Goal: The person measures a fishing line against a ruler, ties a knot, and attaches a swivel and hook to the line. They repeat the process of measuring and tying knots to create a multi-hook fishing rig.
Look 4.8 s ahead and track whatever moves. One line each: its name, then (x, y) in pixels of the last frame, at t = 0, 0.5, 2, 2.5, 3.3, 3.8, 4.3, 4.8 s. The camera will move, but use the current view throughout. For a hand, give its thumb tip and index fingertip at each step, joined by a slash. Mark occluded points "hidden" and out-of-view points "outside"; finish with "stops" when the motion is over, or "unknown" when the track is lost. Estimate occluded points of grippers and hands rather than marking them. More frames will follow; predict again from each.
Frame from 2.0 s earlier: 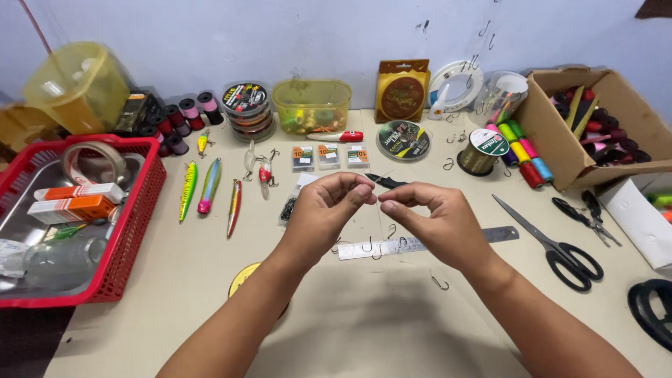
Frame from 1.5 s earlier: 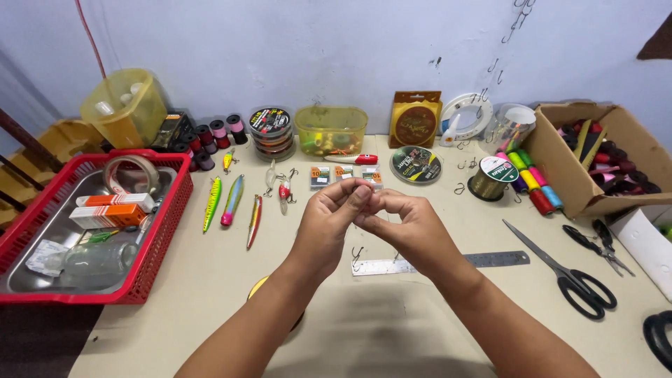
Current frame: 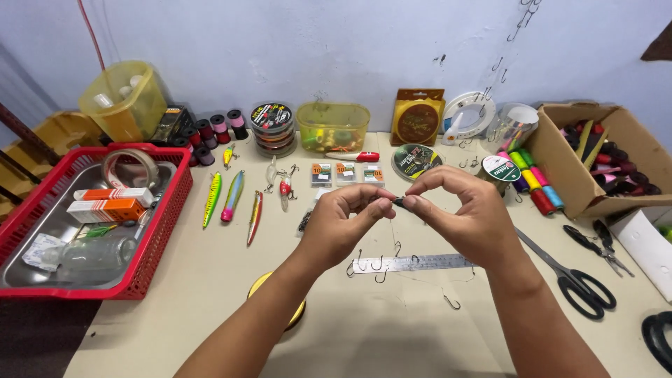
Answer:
dark metal fishing hook: (392, 201) (394, 203) (388, 194) (382, 187) (387, 194) (381, 193) (385, 199) (383, 203)
clear fishing line rig with hooks: (364, 262) (361, 267) (358, 262) (351, 264) (356, 265) (352, 266) (356, 266) (359, 265)
left hand: (389, 203)/(393, 199) (390, 207)/(394, 204) (388, 203)/(374, 186) (382, 198)/(375, 187) (390, 206)/(382, 190) (384, 203)/(374, 187) (389, 209)/(381, 196) (388, 211)/(381, 198)
right hand: (407, 199)/(407, 195) (412, 205)/(408, 203) (408, 197)/(417, 216) (401, 204)/(398, 193) (403, 206)/(404, 205) (426, 193)/(425, 191) (404, 213)/(403, 211) (413, 206)/(410, 205)

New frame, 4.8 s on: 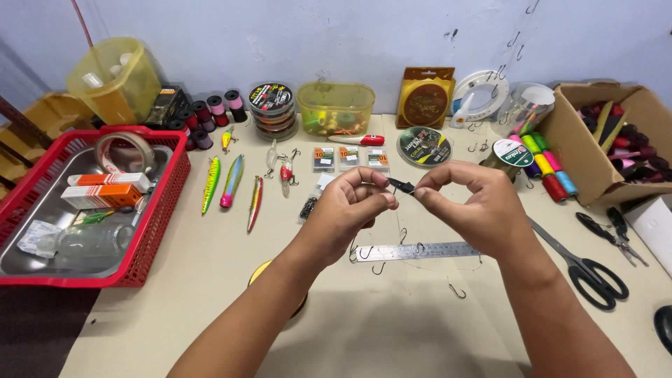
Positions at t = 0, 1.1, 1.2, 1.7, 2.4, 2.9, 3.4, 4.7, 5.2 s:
dark metal fishing hook: (390, 189) (401, 197) (401, 195) (395, 188) (399, 194) (400, 196) (394, 186) (405, 188) (418, 206)
clear fishing line rig with hooks: (363, 254) (370, 261) (373, 260) (362, 255) (368, 257) (369, 259) (374, 252) stops
left hand: (395, 198)/(387, 184) (404, 208)/(401, 187) (405, 207)/(402, 184) (396, 200)/(391, 172) (401, 205)/(399, 184) (402, 207)/(401, 187) (398, 199)/(394, 176) (403, 198)/(402, 186) (416, 214)/(418, 200)
right hand: (422, 192)/(419, 192) (414, 195)/(409, 195) (417, 195)/(412, 192) (423, 208)/(418, 210) (425, 213)/(419, 228) (422, 207)/(417, 220) (432, 194)/(416, 196) (424, 183)/(416, 180) (421, 191)/(416, 183)

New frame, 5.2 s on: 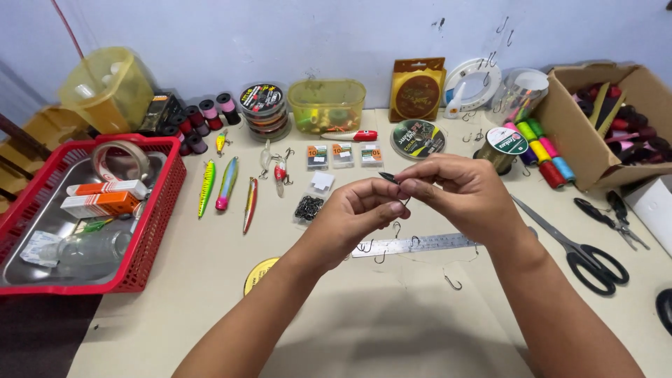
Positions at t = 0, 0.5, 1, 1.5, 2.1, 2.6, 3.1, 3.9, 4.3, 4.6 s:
dark metal fishing hook: (404, 201) (404, 201) (404, 202) (397, 194) (398, 190) (396, 187) (402, 203) (408, 194) stops
clear fishing line rig with hooks: (368, 249) (356, 255) (360, 260) (354, 259) (355, 259) (352, 260) (351, 264) (353, 263) (357, 265) (364, 259)
left hand: (402, 209)/(404, 195) (400, 213)/(407, 203) (398, 210)/(404, 201) (393, 204)/(399, 193) (393, 199)/(400, 188) (396, 205)/(402, 193) (390, 211)/(399, 201) (387, 204)/(395, 194) (396, 207)/(398, 193) (394, 203)/(396, 197)
right hand: (406, 185)/(400, 178) (412, 195)/(405, 184) (414, 202)/(409, 195) (416, 195)/(407, 194) (411, 185)/(405, 188) (406, 194)/(399, 189) (405, 203)/(403, 201) (420, 191)/(416, 191) (422, 187)/(421, 189) (426, 185)/(422, 186)

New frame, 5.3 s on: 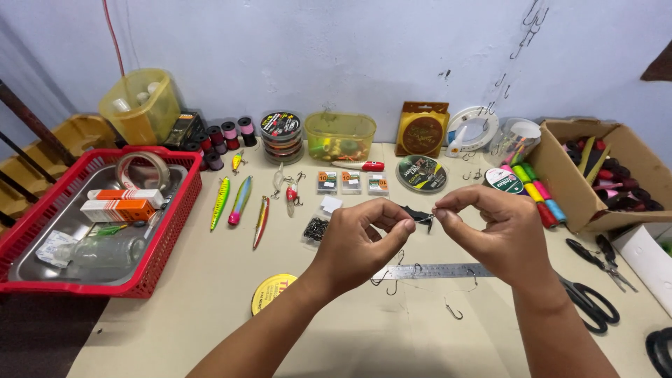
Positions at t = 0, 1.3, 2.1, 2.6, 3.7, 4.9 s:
clear fishing line rig with hooks: (385, 276) (387, 286) (398, 297) (399, 298) (378, 288) (377, 282)
left hand: (407, 224)/(410, 221) (424, 234)/(421, 241) (428, 251)/(430, 241) (425, 256)/(424, 251) (408, 222)/(412, 220) (405, 227)/(408, 221)
right hand: (443, 210)/(437, 205) (440, 216)/(437, 219) (444, 209)/(438, 205) (444, 203)/(439, 201) (432, 203)/(428, 208) (420, 215)/(417, 217)

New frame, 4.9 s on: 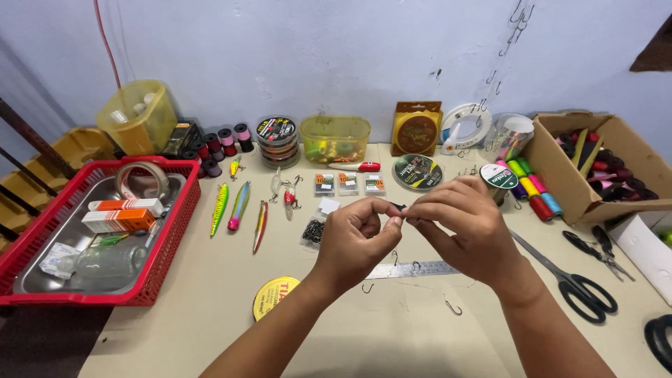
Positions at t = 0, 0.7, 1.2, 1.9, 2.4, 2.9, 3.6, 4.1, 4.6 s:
dark metal fishing hook: hidden hidden (415, 235) (419, 261) (423, 266) (411, 278) (414, 281) (396, 267) (392, 264)
clear fishing line rig with hooks: (371, 280) (367, 283) (380, 282) (395, 296) (401, 305) (392, 281) (348, 376) (344, 313) (344, 307)
left hand: (396, 225)/(399, 219) (398, 228)/(399, 224) (405, 240)/(405, 240) (408, 259)/(409, 265) (415, 269)/(413, 274) (384, 280)/(392, 279) (364, 296)/(369, 295) (351, 269)/(354, 265) (349, 268)/(355, 265)
right hand: (409, 213)/(406, 216) (414, 216)/(410, 225) (425, 236)/(425, 240) (427, 263)/(437, 278) (438, 269)/(447, 280) (426, 281)/(430, 286) (432, 283)/(426, 279) (402, 266)/(403, 264) (400, 261)/(398, 260)

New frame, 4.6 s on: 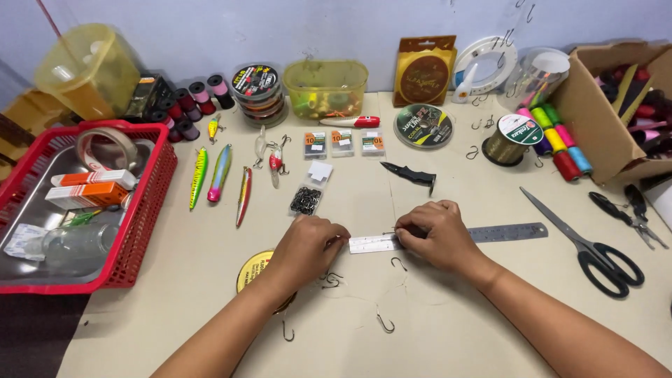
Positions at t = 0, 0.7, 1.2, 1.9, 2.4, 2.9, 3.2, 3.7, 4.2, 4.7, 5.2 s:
clear fishing line rig with hooks: (336, 281) (336, 282) (335, 285) (335, 285) (335, 285) (366, 292) (361, 293) (336, 282) stops
left hand: (340, 240)/(347, 236) (340, 239)/(343, 238) (341, 238)/(343, 238) (339, 241)/(344, 239) (345, 244)/(347, 239) (375, 247)/(380, 235) (374, 241)/(374, 241) (351, 240)/(354, 238) (342, 242)/(344, 241) stops

